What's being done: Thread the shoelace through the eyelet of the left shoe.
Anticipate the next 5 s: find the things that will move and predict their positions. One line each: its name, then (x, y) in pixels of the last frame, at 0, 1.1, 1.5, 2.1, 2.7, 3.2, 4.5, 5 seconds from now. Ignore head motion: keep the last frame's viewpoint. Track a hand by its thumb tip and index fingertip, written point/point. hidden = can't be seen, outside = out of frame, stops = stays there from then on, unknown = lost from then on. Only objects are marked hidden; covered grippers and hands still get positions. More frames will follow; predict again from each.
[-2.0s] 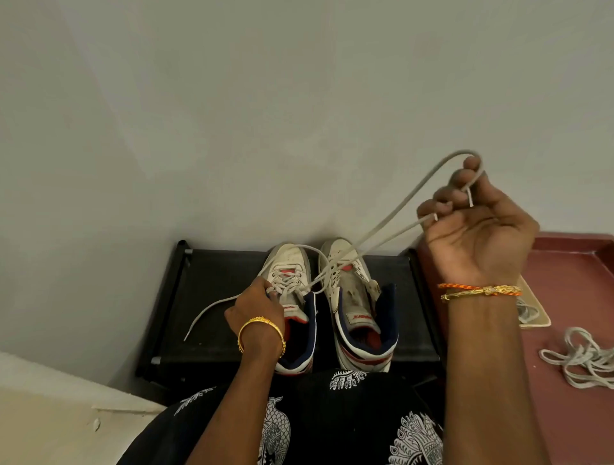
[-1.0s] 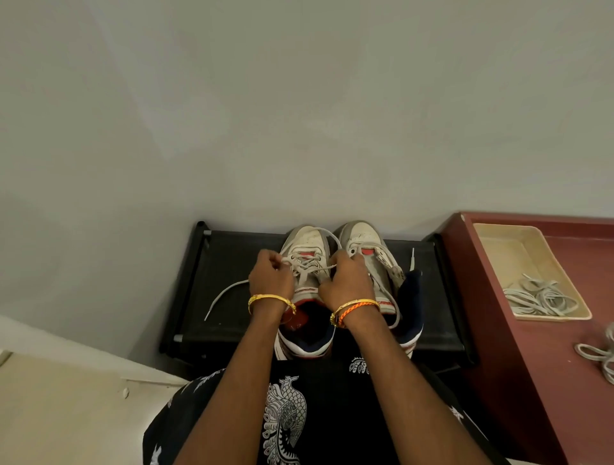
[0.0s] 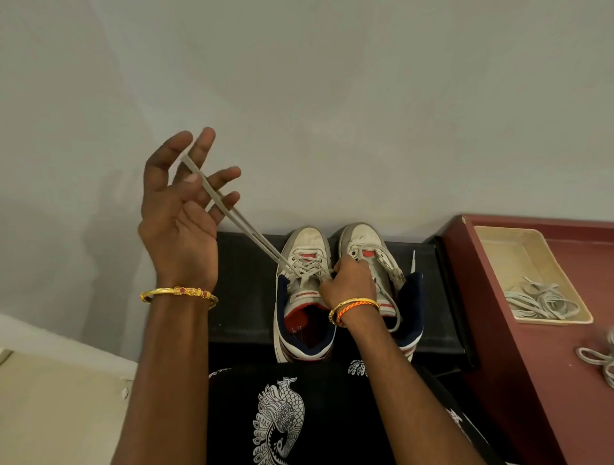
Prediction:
white shoelace: (235, 219) (267, 287) (261, 283) (261, 283) (261, 282) (308, 266) (284, 252) (240, 281)
left hand: (196, 175)/(193, 140) (255, 251)/(225, 235) (313, 269)/(309, 259) (307, 264)/(303, 258) (315, 271)/(316, 259) (304, 263)/(302, 261) (255, 237)/(252, 239) (301, 263)/(298, 255)
right hand: (321, 276)/(337, 265) (323, 275)/(328, 272) (330, 273)/(325, 272) (329, 272)/(327, 271) (329, 275)/(331, 272) (323, 275)/(333, 274) (323, 278)/(343, 271) (324, 276)/(341, 270)

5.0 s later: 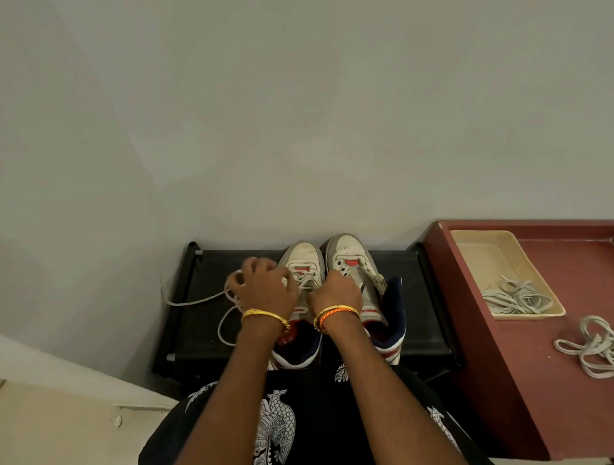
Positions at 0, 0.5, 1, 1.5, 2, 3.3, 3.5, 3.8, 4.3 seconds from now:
white shoelace: (230, 295) (237, 292) (245, 299) (233, 288) (233, 290) (305, 275) (305, 275) (243, 281) (309, 270)
left hand: (288, 274)/(284, 267) (293, 279)/(293, 274) (214, 272)/(168, 268) (283, 290)/(280, 295) (281, 289)/(278, 287) (275, 289)/(272, 286) stops
right hand: (310, 285)/(327, 279) (316, 286)/(329, 280) (316, 286)/(329, 280) (298, 286)/(299, 275) (296, 283)/(297, 274) (347, 250)/(349, 252) (348, 258)/(353, 251) (283, 282)/(289, 275) (353, 243)/(351, 246)

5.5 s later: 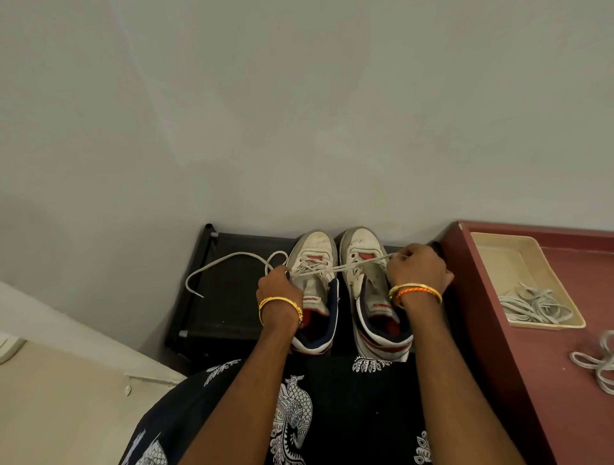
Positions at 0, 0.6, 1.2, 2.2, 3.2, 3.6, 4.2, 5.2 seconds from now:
white shoelace: (331, 268) (278, 261) (309, 263) (314, 263) (318, 263) (283, 264) (262, 257) (260, 256)
left hand: (292, 278)/(287, 269) (293, 278)/(288, 271) (296, 273)/(293, 260) (295, 254)/(289, 255) (297, 247)/(293, 245) (269, 245)/(269, 239) (302, 258)/(304, 255) (308, 260)/(308, 256)
right hand: (398, 257)/(398, 254) (313, 266)/(312, 264) (330, 261)/(341, 248) (332, 274)/(333, 279) stops

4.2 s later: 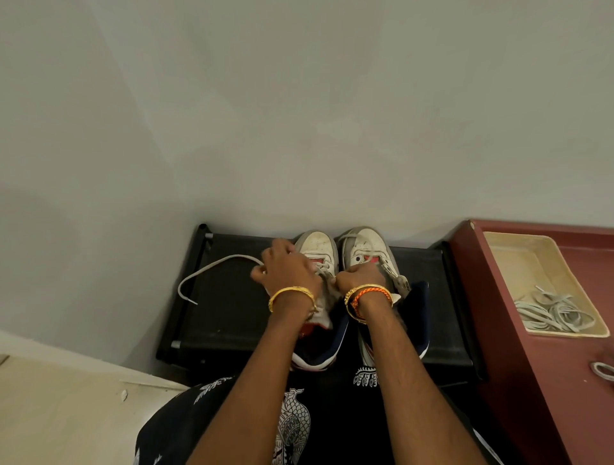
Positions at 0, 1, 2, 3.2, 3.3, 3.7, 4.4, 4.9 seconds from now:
white shoelace: (259, 263) (257, 262) (258, 266) (261, 271) (262, 271) (265, 269) stops
left hand: (303, 262)/(305, 259) (309, 265)/(309, 261) (307, 271)/(302, 259) (300, 283)/(296, 282) (296, 283)/(295, 280) (295, 284)/(293, 276) (290, 287)/(291, 271) (290, 286)/(293, 274)
right hand: (336, 277)/(337, 284) (338, 279)/(337, 286) (339, 277)/(340, 285) (313, 275)/(310, 273) (314, 272)/(312, 272) (336, 262)/(334, 260) (348, 249)/(352, 250) (316, 267)/(314, 256)

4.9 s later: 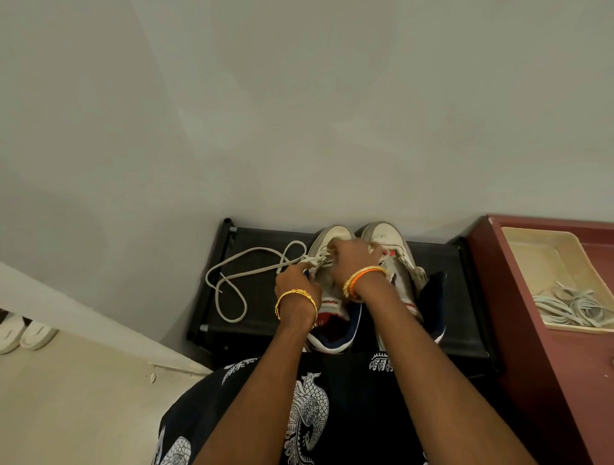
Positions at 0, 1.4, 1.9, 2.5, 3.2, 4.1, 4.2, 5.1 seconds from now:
white shoelace: (291, 259) (295, 259) (324, 262) (305, 259) (297, 258) (317, 259) (318, 260) (288, 271)
left hand: (310, 275)/(313, 264) (307, 272)/(306, 264) (309, 272)/(308, 264) (305, 270)/(305, 266) (311, 271)/(310, 266) (314, 270)/(311, 263) (320, 272)/(316, 264) (340, 263)/(337, 249)
right hand: (335, 257)/(332, 247) (352, 260)/(359, 253) (378, 247)/(378, 242) (353, 251)/(351, 255) (323, 261)/(325, 257) (350, 247)/(353, 241) (339, 260)/(338, 259) (359, 270)/(356, 268)

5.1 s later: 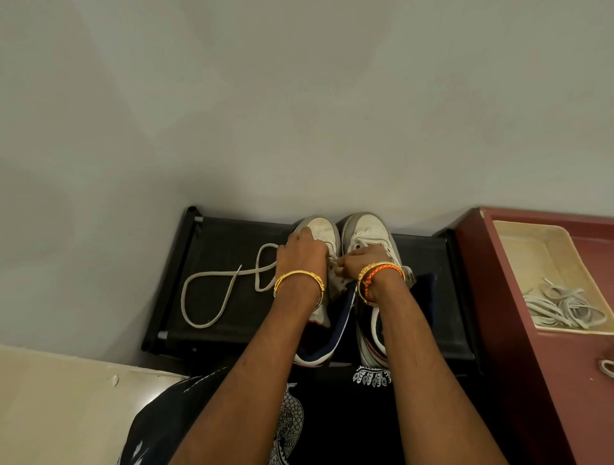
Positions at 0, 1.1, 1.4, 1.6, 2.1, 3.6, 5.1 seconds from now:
white shoelace: (261, 270) (262, 269) (243, 274) (283, 242) (251, 272) (285, 225) (242, 271)
white and navy sneaker: (321, 290) (319, 292) (311, 292) (307, 293) (310, 296) (310, 288) (311, 288)
left hand: (320, 261)/(316, 245) (325, 263)/(321, 249) (303, 240)/(305, 240) (273, 231)/(281, 223) (319, 256)/(315, 252) (257, 209)/(259, 204) (294, 217)/(290, 215)

